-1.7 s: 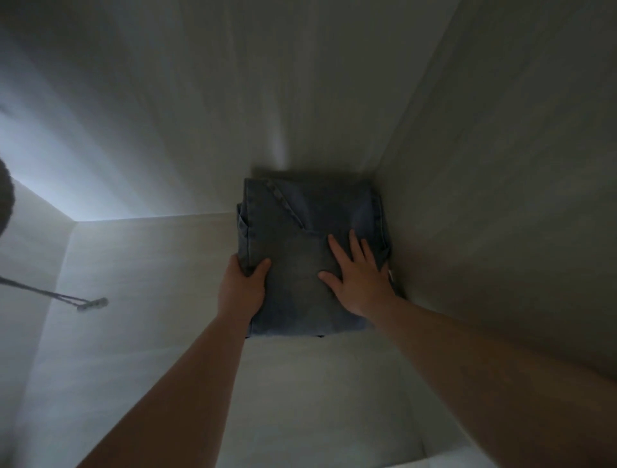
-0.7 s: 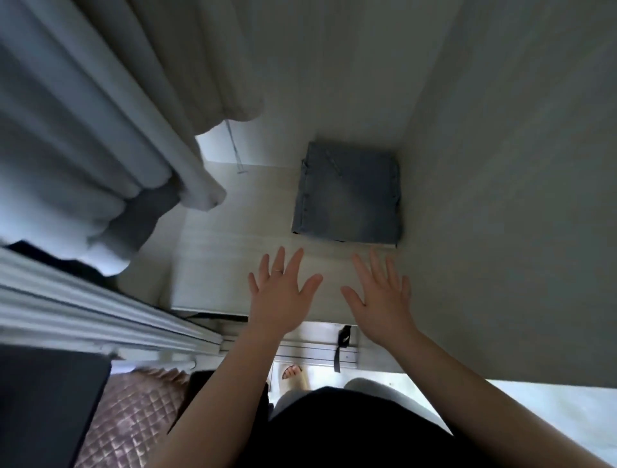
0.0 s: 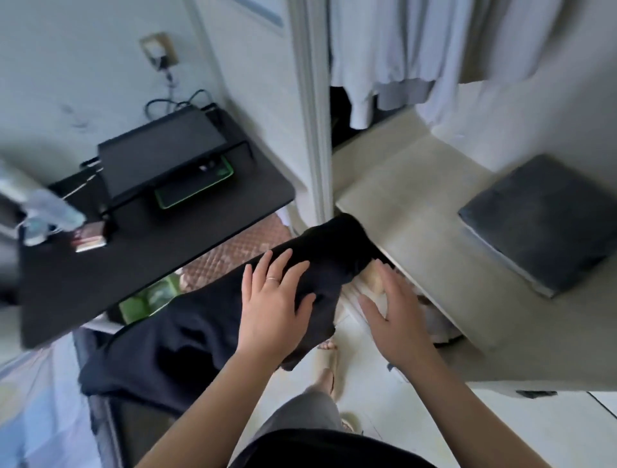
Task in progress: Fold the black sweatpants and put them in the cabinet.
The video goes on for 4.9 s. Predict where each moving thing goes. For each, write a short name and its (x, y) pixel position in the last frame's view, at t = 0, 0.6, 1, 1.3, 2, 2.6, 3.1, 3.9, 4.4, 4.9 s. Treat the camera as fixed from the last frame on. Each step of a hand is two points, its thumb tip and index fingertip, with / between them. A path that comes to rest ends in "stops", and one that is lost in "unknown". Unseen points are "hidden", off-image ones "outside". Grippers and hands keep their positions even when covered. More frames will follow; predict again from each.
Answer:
black sweatpants with white drawstring: (198, 343) (185, 361) (175, 375) (103, 390) hidden hidden outside outside outside outside
left hand: (310, 294)/(304, 263) (152, 344)/(154, 332) (132, 338)/(138, 340) (37, 306)/(43, 314) unknown
right hand: (362, 293)/(376, 259) (208, 317)/(201, 283) (204, 303)/(198, 294) (139, 265)/(136, 253) unknown

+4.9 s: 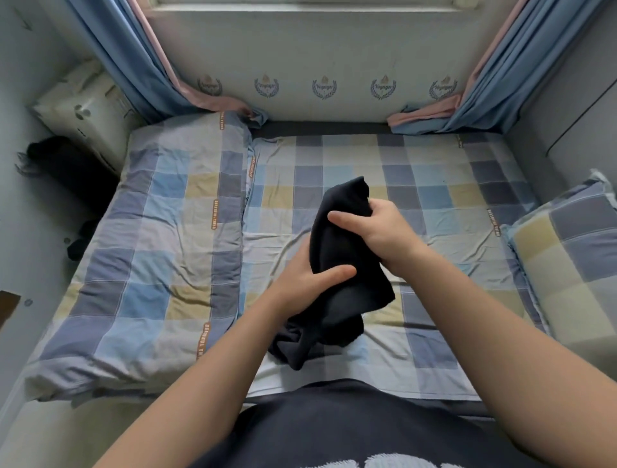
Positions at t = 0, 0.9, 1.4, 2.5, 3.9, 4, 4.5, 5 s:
black sweatpants with white drawstring: (342, 280) (317, 302) (328, 299) (338, 277) (310, 293) (320, 301) (334, 295) (325, 304)
left hand: (352, 265)/(343, 228) (275, 220)/(296, 233) (313, 271)/(310, 259) (324, 278)/(324, 272) (247, 245)/(257, 234) (260, 256)/(264, 251) (304, 275)/(313, 266) (232, 291)/(242, 285)
right hand: (330, 215)/(332, 213) (326, 260)/(321, 263) (329, 234)/(322, 230) (347, 217)/(335, 225) (393, 278)/(381, 275) (382, 262)/(369, 257) (351, 233)/(338, 228) (419, 277)/(404, 271)

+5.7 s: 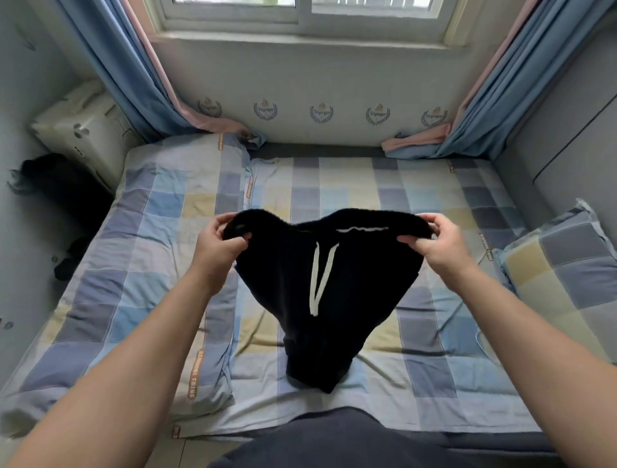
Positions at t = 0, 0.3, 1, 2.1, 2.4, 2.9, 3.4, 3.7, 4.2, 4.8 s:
black sweatpants with white drawstring: (326, 290) (325, 213) outside outside outside outside hidden hidden (103, 270) (198, 271)
left hand: (247, 243)/(241, 220) (211, 86)/(205, 80) outside unknown
right hand: (404, 243)/(412, 224) (458, 93)/(460, 95) outside unknown

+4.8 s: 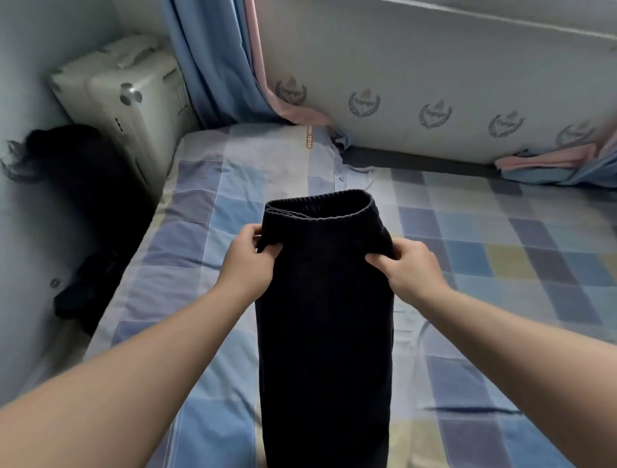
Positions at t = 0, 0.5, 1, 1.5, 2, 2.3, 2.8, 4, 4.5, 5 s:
black sweatpants with white drawstring: (326, 343) (316, 368) (316, 416) (316, 416) (313, 450) (323, 462) outside outside outside outside
left hand: (280, 237)/(277, 231) (286, 297)/(273, 282) (312, 421)/(295, 384) outside outside outside outside unknown
right hand: (368, 252)/(371, 256) (331, 300)/(341, 282) (363, 381)/(362, 345) outside outside outside outside unknown

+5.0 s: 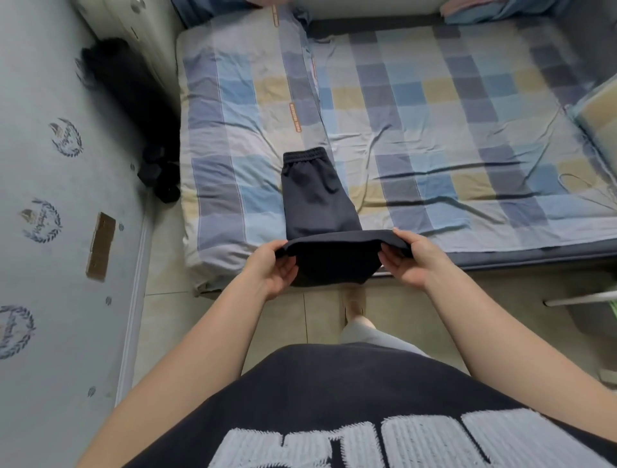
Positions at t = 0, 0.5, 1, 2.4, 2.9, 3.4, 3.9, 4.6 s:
black sweatpants with white drawstring: (326, 227) (326, 207) (322, 221) (315, 219) (319, 218) (323, 226) (321, 213) (312, 216)
left hand: (288, 246)/(291, 246) (298, 172)/(302, 169) (289, 158)/(291, 157) (306, 227)/(297, 232) (312, 257)/(307, 262) (308, 255)/(307, 263) (291, 181)/(296, 184) (307, 198)/(294, 184)
right hand: (389, 231)/(387, 235) (377, 153)/(375, 157) (342, 147)/(341, 150) (343, 234)/(349, 243) (354, 248)/(355, 252) (363, 241)/(362, 247) (346, 172)/(342, 178) (321, 198)/(324, 183)

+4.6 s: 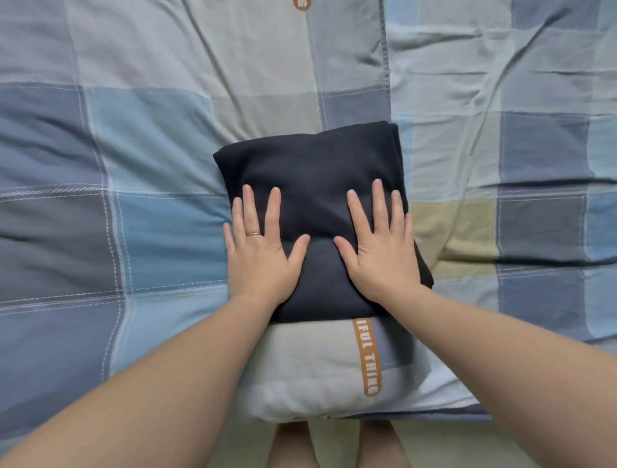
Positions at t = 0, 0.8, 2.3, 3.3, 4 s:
left hand: (303, 236)/(272, 191) (287, 211)/(264, 198) unknown
right hand: (339, 236)/(355, 193) (376, 230)/(369, 226) unknown

